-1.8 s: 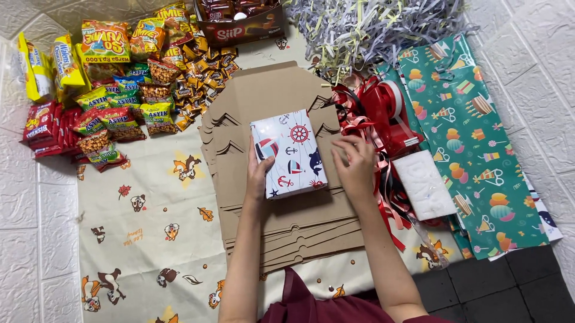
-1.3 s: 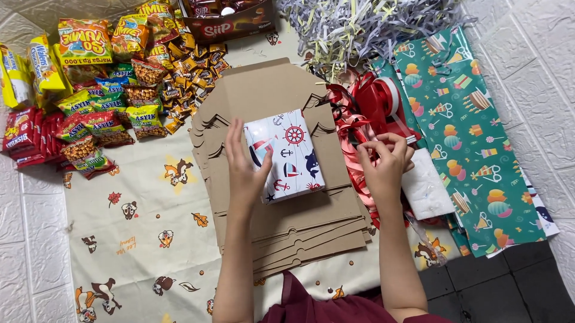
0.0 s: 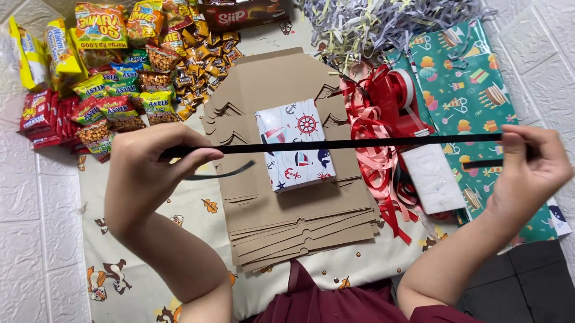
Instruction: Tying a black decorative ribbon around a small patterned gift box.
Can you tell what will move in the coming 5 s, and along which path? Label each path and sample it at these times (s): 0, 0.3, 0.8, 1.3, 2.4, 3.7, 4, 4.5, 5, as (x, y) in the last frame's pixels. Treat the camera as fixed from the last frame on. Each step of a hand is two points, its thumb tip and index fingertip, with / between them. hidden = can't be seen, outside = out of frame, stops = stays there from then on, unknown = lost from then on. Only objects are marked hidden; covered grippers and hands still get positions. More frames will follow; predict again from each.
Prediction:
small nautical-patterned gift box: (296, 145) (296, 145) (296, 145) (296, 145) (292, 143) (295, 205) (298, 209) stops
black ribbon: (332, 144) (320, 142) (314, 139) (307, 136) (305, 134) (310, 122) (308, 126) (308, 146) (302, 150)
left hand: (224, 153)/(211, 154) (233, 155)/(232, 160) (242, 152)/(243, 162) (245, 149)/(240, 138) (252, 144)/(246, 134) (248, 113)/(252, 117) (254, 132)/(256, 136) (273, 146)/(275, 148) (267, 149)/(269, 151)
right hand: (509, 123)/(509, 128) (419, 122)/(420, 122) (406, 115)/(406, 117) (338, 153)/(337, 140) (303, 189)/(305, 147) (332, 229)/(310, 202) (336, 189)/(329, 180) (318, 140)/(309, 136) (315, 155)/(316, 152)

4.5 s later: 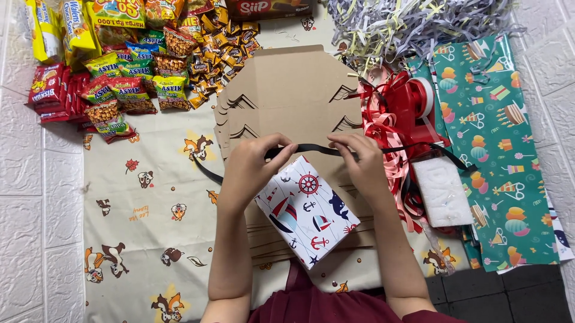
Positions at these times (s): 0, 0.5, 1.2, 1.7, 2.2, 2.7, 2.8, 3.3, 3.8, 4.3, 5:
small nautical-patterned gift box: (306, 212) (306, 212) (306, 212) (306, 212) (306, 212) (306, 212) (306, 212) (307, 213) (307, 141) (306, 135) (309, 140)
black ribbon: (325, 150) (319, 154) (323, 141) (316, 135) (314, 135) (319, 134) (319, 134) (319, 134) (319, 134) (319, 134) (347, 129)
left hand: (292, 147)/(293, 149) (285, 150)/(287, 151) (242, 141)/(237, 149) (227, 138)/(222, 144) (235, 145)/(228, 147) (235, 163)/(236, 163) (242, 175)/(238, 172) (288, 240)/(258, 210) (296, 157)/(265, 119) (295, 149)/(268, 116) (241, 153)/(234, 150)
right hand: (335, 144)/(327, 139) (330, 159)/(331, 155) (411, 133)/(411, 128) (398, 124)/(406, 129) (386, 128)/(392, 126) (350, 175)/(344, 166) (347, 184)/(338, 164) (338, 191)/(319, 176) (331, 152)/(341, 117) (328, 143)/(336, 113) (390, 133)/(392, 129)

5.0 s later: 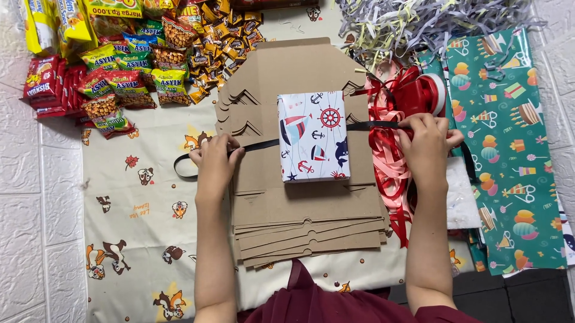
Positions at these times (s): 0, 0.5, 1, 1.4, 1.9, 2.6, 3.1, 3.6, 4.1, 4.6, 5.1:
black ribbon: (354, 127) (355, 139) (357, 145) (314, 138) (301, 94) (344, 51) (348, 60) (350, 60) (328, 85) (319, 137) (348, 106)
left hand: (244, 150)/(237, 147) (224, 133)/(226, 132) (282, 136)/(305, 131) (325, 113)/(328, 110) (323, 66)/(329, 61) (332, 48)/(340, 63) (349, 74)/(364, 79) (354, 80)/(363, 88) (329, 63)/(347, 74) (338, 99)/(348, 104) (344, 106)/(349, 111)
right hand: (399, 132)/(401, 127) (409, 139)/(416, 135) (390, 150)/(376, 141) (353, 121)/(351, 116) (352, 76)/(355, 63) (360, 64)/(361, 60) (349, 59)/(355, 51) (368, 55)/(384, 9) (340, 118)/(338, 113) (323, 120)/(334, 72) (336, 100)/(325, 92)

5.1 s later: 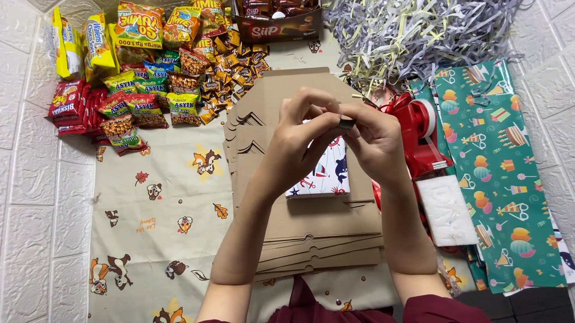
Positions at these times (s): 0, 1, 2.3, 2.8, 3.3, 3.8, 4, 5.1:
small nautical-patterned gift box: (317, 158) (317, 158) (316, 179) (316, 180) (314, 181) (308, 185) stops
black ribbon: (345, 124) (314, 149) (315, 175) (315, 178) (316, 179) (314, 180) (313, 179) (306, 181)
left hand: (342, 124)/(346, 127) (252, 153)/(265, 156) (294, 186)/(278, 169) (302, 189)/(295, 184) (311, 194)/(311, 199) (310, 199)/(310, 202) (307, 199)/(306, 202) outside
right hand: (335, 120)/(326, 112) (386, 118)/(372, 119) (342, 171)/(345, 152) (333, 172)/(335, 169) (325, 163)/(329, 166) stops

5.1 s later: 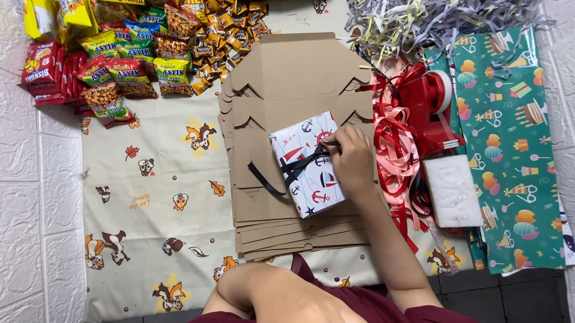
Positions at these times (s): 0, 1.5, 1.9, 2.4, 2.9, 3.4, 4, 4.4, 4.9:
small nautical-patterned gift box: (309, 164) (319, 159) stops
black ribbon: (307, 161) (320, 153) (321, 152) (324, 149) (326, 152) (328, 152) (327, 154) (317, 156) (318, 157)
left hand: outside (320, 182)/(319, 161) (319, 183)/(323, 153) (316, 184)/(322, 152) (317, 183)/(322, 153) (317, 182)/(322, 152) (322, 184)/(322, 154) (300, 189)/(295, 172) (305, 195)/(307, 192)
right hand: (325, 142)/(330, 145) (326, 131)/(335, 138) (327, 131)/(336, 134) (361, 122)/(356, 117) (343, 166)/(337, 151) (336, 140)/(338, 128) (331, 133)/(334, 118) (332, 134)/(335, 124) (332, 135)/(335, 126)

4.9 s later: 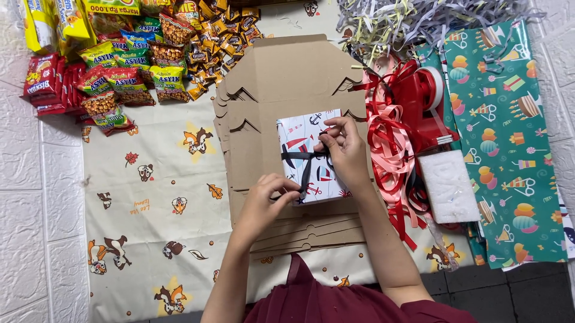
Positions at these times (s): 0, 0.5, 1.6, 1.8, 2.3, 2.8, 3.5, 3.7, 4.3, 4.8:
black ribbon: (311, 156) (315, 154) (320, 142) (318, 142) (320, 142) (320, 142) (320, 143) (319, 147) (319, 152) (320, 153)
left hand: (299, 194)/(301, 190) (313, 151)/(317, 150) (314, 140)/(325, 136) (324, 147)/(324, 138) (313, 143)/(322, 136) (307, 141)/(315, 130) (315, 147)/(321, 138) (313, 146)/(321, 142) (319, 150)/(320, 145) (316, 143)/(307, 145)
right hand: (325, 134)/(328, 124) (326, 133)/(330, 121) (313, 135)/(322, 123) (311, 135)/(319, 124) (322, 144)/(325, 124) (321, 142)/(322, 138) (318, 146)/(332, 131) (319, 143)/(327, 128) (323, 146)/(325, 145) (322, 153)/(322, 152)

